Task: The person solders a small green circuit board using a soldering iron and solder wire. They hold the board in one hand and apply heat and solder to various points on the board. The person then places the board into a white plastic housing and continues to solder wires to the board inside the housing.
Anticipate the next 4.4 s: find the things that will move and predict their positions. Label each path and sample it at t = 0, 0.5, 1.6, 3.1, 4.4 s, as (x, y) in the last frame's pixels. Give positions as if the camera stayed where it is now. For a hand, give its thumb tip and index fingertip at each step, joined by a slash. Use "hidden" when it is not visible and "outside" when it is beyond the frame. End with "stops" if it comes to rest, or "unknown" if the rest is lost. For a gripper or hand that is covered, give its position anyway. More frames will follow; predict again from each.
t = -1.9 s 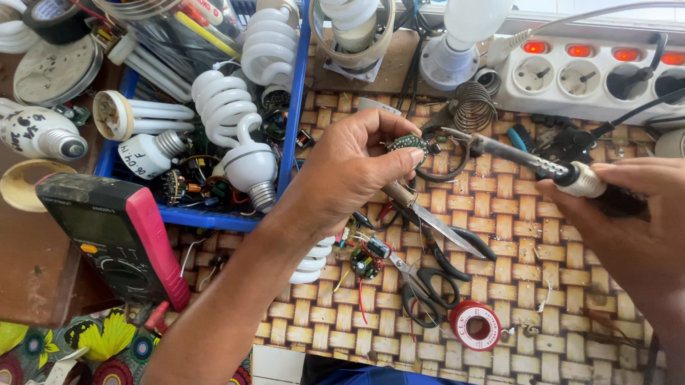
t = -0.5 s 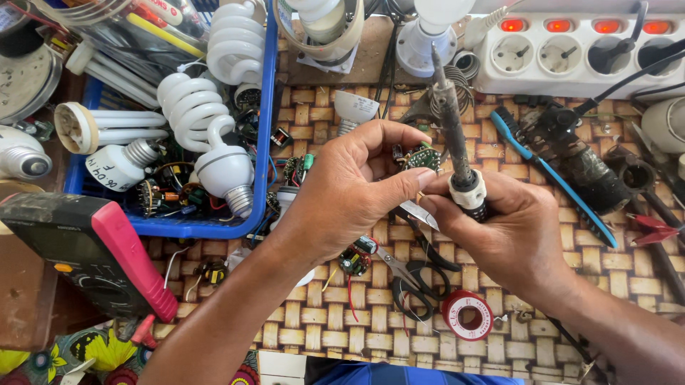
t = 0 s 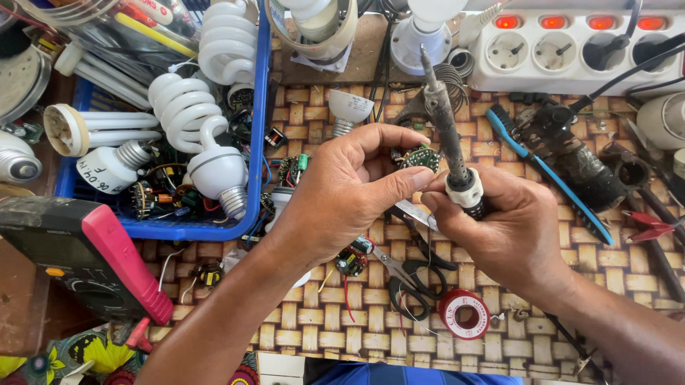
small round green circuit board: (420, 160) (420, 163) (417, 167) (412, 174) (371, 158)
soldering iron with white collar: (462, 184) (461, 188) (457, 190) (454, 194) (572, 153)
left hand: (428, 176)/(427, 144) (426, 175)/(427, 147) (425, 177)/(428, 151) (416, 178)/(425, 164) (372, 170)/(384, 159)
right hand: (430, 196)/(435, 194) (427, 199)/(431, 196) (422, 202)/(426, 204) (420, 209)/(424, 209) (553, 168)/(559, 138)

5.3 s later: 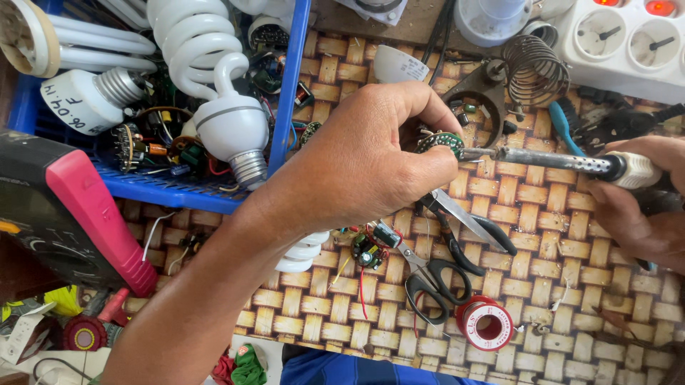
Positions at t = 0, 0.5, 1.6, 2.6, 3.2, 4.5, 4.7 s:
soldering iron with white collar: (625, 169) (619, 165) (617, 161) stops
right hand: (598, 184)/(610, 145) (594, 184)/(616, 138) (587, 177)/(615, 135) (590, 172)/(625, 128) (592, 183)/(629, 130) stops

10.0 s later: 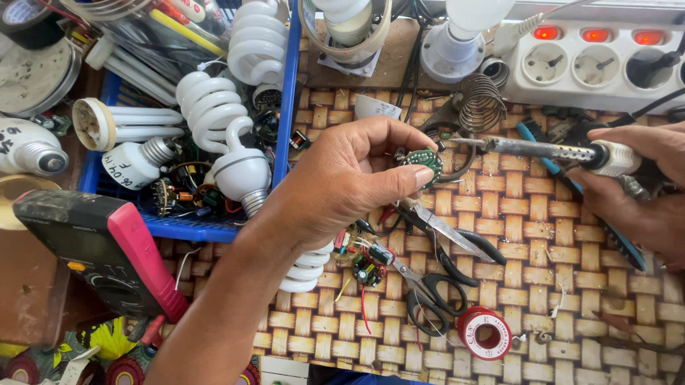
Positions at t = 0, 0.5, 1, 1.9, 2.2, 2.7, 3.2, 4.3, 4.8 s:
small round green circuit board: (422, 166) (424, 146) (428, 139) (436, 149) (432, 145) (425, 137) (423, 149) (416, 165) (416, 165)
soldering iron with white collar: (607, 157) (612, 154) (617, 156) (614, 159) (612, 153) (627, 151) (624, 155) (581, 170) (581, 169)
left hand: (426, 176)/(431, 156) (415, 144)/(428, 123) (415, 157)/(428, 110) (418, 162)/(439, 111) (416, 148)/(443, 114) (419, 162)/(425, 113) (423, 168)/(427, 134) (415, 178)/(422, 137) (414, 176)/(422, 145)
right hand: (579, 174)/(597, 132) (584, 172)/(601, 132) (587, 175)/(603, 134) (598, 179)/(595, 138) (588, 174)/(598, 130) (602, 173)/(611, 127) (602, 181)/(609, 133) (566, 194)/(574, 148) (568, 194)/(571, 149)

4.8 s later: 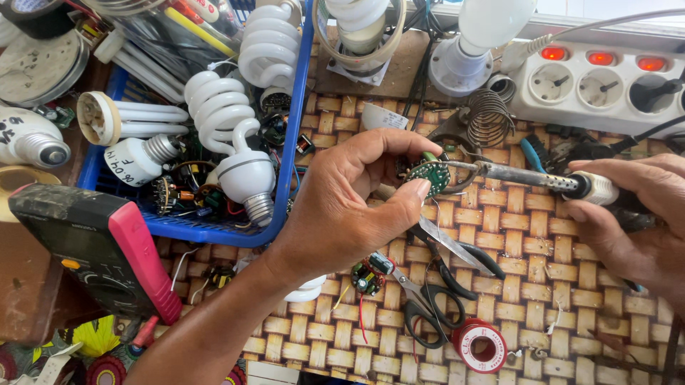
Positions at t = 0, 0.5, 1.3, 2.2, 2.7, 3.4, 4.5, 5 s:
right hand: (573, 211)/(577, 167) (568, 209)/(576, 166) (563, 206)/(579, 164) (564, 207)/(586, 161) (561, 203)/(583, 165) stops

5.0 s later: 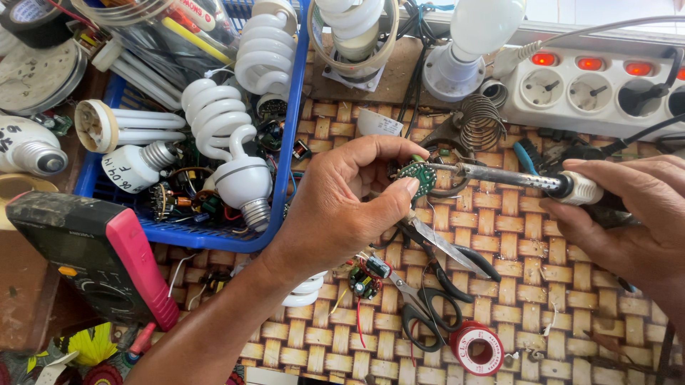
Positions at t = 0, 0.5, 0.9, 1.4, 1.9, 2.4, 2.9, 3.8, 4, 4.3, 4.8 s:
small round green circuit board: (415, 178) (415, 178) (415, 179) (414, 180) (422, 184) (443, 191) (444, 195) (459, 212) (473, 235) (479, 248) (473, 242)
soldering iron with white collar: (573, 187) (573, 187) (571, 187) (572, 188) (588, 184) (599, 179) (591, 181) (536, 222) (535, 226) (539, 223) (534, 216)
left hand: (413, 186)/(426, 160) (412, 185)/(425, 159) (413, 186)/(425, 161) (413, 186)/(426, 164) (418, 193)/(430, 164) (436, 218)/(439, 168) (434, 215)/(447, 183) (454, 228)/(462, 194) (475, 251)/(475, 215) (479, 272)/(489, 225) (467, 261)/(470, 218)
right hand: (550, 204)/(576, 164) (547, 205)/(577, 162) (544, 205)/(577, 167) (544, 204)/(577, 167) (558, 200)/(591, 160) (572, 197)/(596, 159) (562, 200)/(582, 162) (491, 237)/(503, 229) (488, 247)/(506, 236) (493, 242)/(499, 228) (488, 247)/(490, 225)

